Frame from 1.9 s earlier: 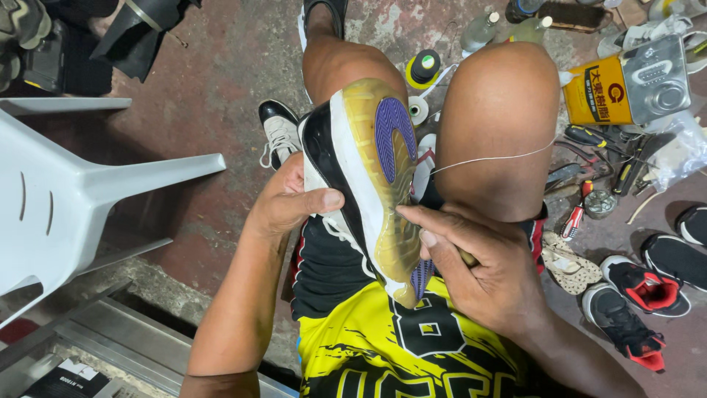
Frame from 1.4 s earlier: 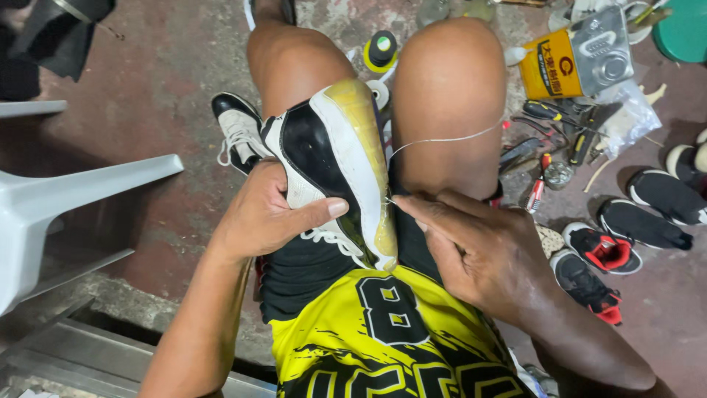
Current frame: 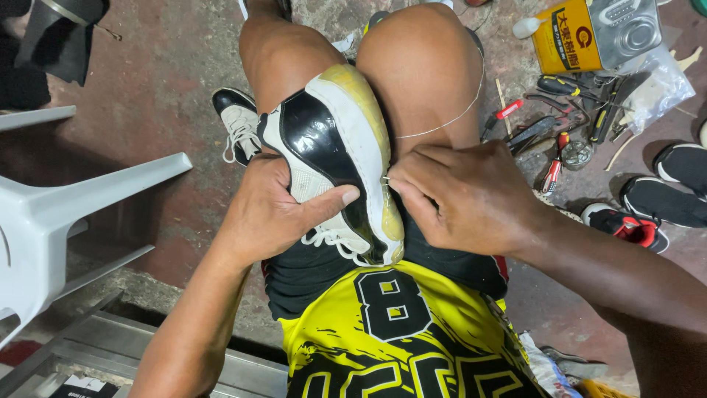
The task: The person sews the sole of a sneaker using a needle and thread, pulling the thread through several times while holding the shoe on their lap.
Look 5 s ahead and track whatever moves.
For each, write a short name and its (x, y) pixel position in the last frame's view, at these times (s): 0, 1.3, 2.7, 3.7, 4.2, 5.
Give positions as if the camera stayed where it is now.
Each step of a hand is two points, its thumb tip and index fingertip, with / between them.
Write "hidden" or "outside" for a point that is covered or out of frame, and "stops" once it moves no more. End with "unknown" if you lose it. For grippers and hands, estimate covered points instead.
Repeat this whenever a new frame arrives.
black and white sneaker with yellowed sole: (335, 166) (349, 167) (356, 165) (358, 166) (353, 162) (346, 161)
wooden-handled stitching awl: (425, 196) (464, 179) (447, 190) (422, 187) (440, 170) (496, 174)
white sewing thread: (453, 119) (459, 126) (454, 112) (451, 114) (445, 118) (415, 171)
left hand: (351, 195)/(346, 181) (318, 180)/(322, 163) (341, 182)/(356, 168) (350, 192)/(362, 164) (334, 178)/(350, 163) (278, 189)/(272, 179)
right hand: (400, 188)/(404, 181) (426, 178)/(427, 176) (423, 183)/(420, 171) (420, 187)/(427, 177) (410, 189)/(460, 179) (462, 180)/(517, 181)

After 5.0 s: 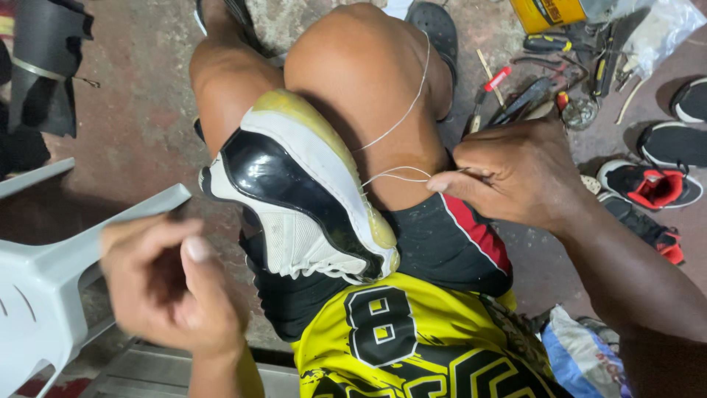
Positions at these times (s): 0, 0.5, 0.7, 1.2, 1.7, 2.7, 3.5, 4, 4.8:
black and white sneaker with yellowed sole: (300, 188) (294, 168) (293, 166) (275, 186) (282, 172) (287, 160) (301, 190) (305, 184) (307, 191)
wooden-handled stitching awl: (470, 174) (432, 203) (432, 187) (388, 216) (431, 223) (412, 218) (398, 201) (402, 196) (434, 211)
white sewing thread: (398, 172) (400, 197) (375, 185) (313, 214) (375, 233) (382, 227) (388, 184) (209, 199) (386, 190)
left hand: (232, 229)/(224, 220) (389, 210)/(391, 191) (359, 212)/(361, 190) (267, 241)/(252, 187) (387, 257)/(359, 161) (387, 242)/(376, 155) (259, 211)/(247, 230) (141, 190)/(125, 223) (280, 217)/(272, 217)
right hand: (434, 184)/(493, 177) (406, 239)/(430, 202) (390, 202)/(380, 178) (359, 232)/(358, 223) (376, 242)/(377, 216) (405, 210)/(389, 171) (347, 239)/(362, 160) (353, 228)/(367, 153) (395, 237)/(412, 129)

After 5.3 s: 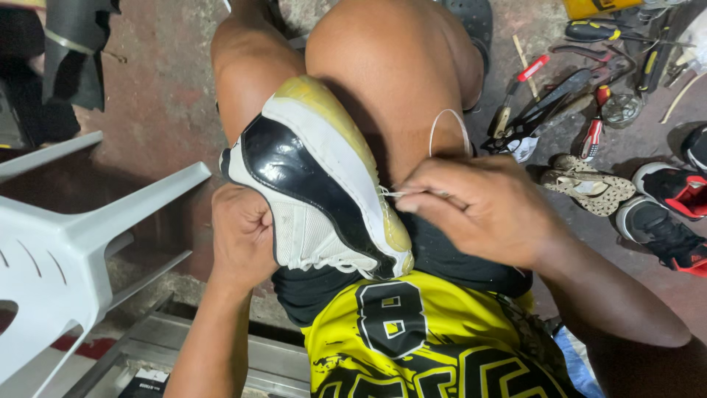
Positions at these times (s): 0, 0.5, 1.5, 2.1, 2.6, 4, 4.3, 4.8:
black and white sneaker with yellowed sole: (316, 181) (315, 181) (316, 191) (319, 185) (306, 185) (301, 191) (301, 191) (307, 190)
wooden-handled stitching awl: (436, 196) (599, 150) (436, 146) (473, 142) (499, 160) (384, 234) (381, 214) (382, 201)
white sewing thread: (392, 193) (486, 174) (448, 92) (405, 179) (396, 175) (404, 133) stops
left hand: (306, 209)/(270, 226) (296, 223)/(287, 193) (321, 221)/(316, 186) (299, 215)/(307, 188) (261, 210)/(286, 184) (300, 221)/(303, 184) (311, 215)/(314, 195) (317, 213)/(319, 195)
right hand: (399, 204)/(401, 193) (619, 156)/(598, 157) (428, 155)/(429, 185) (474, 119)/(464, 157) (489, 147)/(470, 118) (396, 237)/(356, 204) (397, 221)/(363, 197) (397, 209)/(376, 201)

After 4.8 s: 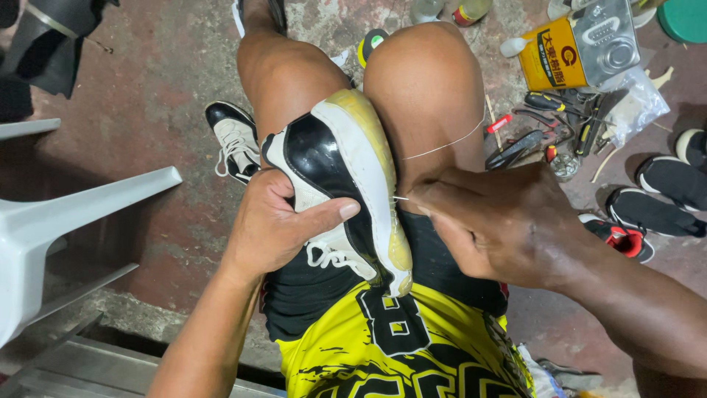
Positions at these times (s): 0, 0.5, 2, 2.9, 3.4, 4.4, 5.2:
black and white sneaker with yellowed sole: (342, 188) (338, 180) (372, 182) (403, 182) (392, 183) (392, 176) (392, 176)
wooden-handled stitching awl: (420, 203) (419, 202) (466, 183) (446, 192) (425, 183) (503, 172) (487, 179)
white sewing thread: (451, 143) (451, 143) (315, 200) (479, 137) (485, 119) (431, 170) (434, 181)
left hand: (350, 210)/(352, 194) (358, 202)/(355, 185) (244, 168)/(269, 188) (355, 186)/(368, 173) (338, 189)/(352, 187) (309, 185)/(310, 188) (383, 194)/(381, 186)
right hand: (431, 212)/(417, 202) (400, 200)/(416, 196) (440, 183)/(434, 176) (432, 190)/(427, 179) (424, 188)/(434, 178) (467, 172)/(517, 184) (439, 183)/(447, 130)

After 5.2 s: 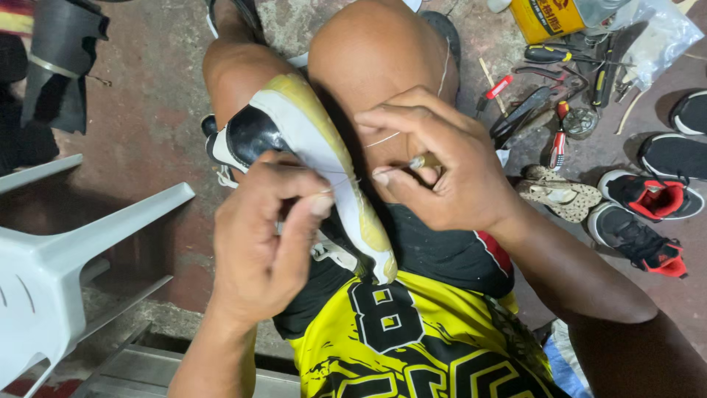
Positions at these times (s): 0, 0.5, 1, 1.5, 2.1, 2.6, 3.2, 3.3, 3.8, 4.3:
black and white sneaker with yellowed sole: (307, 166) (307, 166) (307, 166) (307, 166) (285, 161) (278, 157) (304, 188) stops
wooden-handled stitching awl: (425, 163) (386, 203) (374, 210) (395, 212) (446, 138) (511, 147) (432, 177) (414, 195) (388, 186) (387, 184)
white sewing thread: (353, 177) (309, 204) (308, 214) (359, 219) (385, 169) (382, 157) (387, 175) (387, 179) (371, 181) (194, 189)
left hand: (318, 196)/(312, 189) (261, 223)/(250, 177) (259, 213)/(255, 183) (296, 215)/(306, 178) (388, 248)/(360, 150) (391, 237)/(345, 123) (221, 202)/(234, 200) (250, 202)/(249, 190) (214, 202)/(188, 238) (145, 186)/(138, 203)
right hand: (379, 174)/(370, 119) (361, 218)/(368, 206) (348, 208)/(341, 195) (396, 230)/(394, 238) (431, 138)/(434, 128) (525, 139)/(495, 123) (420, 205)/(402, 143) (376, 230)/(368, 154) (334, 220)/(344, 145) (336, 221)/(344, 141)

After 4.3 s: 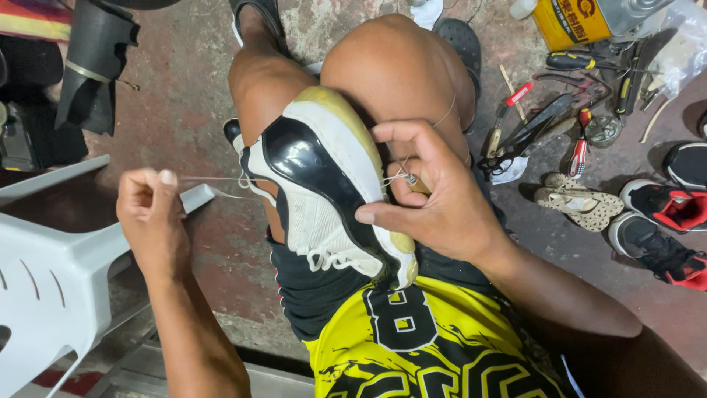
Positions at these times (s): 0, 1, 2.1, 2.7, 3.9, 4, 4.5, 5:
black and white sneaker with yellowed sole: (328, 186) (333, 184) (335, 196) (339, 198) (352, 208) (350, 209) (341, 190) (353, 191)
wooden-handled stitching awl: (415, 184) (434, 190) (482, 123) (542, 203) (362, 241) (367, 238) (390, 225) (407, 220)
white sewing thread: (221, 179) (401, 187) (408, 191) (436, 211) hidden hidden hidden hidden
left hand: (168, 174)/(162, 190) (308, 203)/(275, 220) (314, 206)/(319, 194) (260, 199)/(302, 153) (273, 170)/(323, 147) (276, 168)/(323, 147) (327, 190)/(341, 166) (355, 193)/(365, 184)
right hand: (362, 218)/(374, 139) (411, 200)/(419, 188) (469, 131)/(463, 168) (544, 177)/(533, 191) (372, 239)/(330, 216) (378, 238)/(335, 211) (413, 235)/(370, 205) (422, 223)/(392, 200)

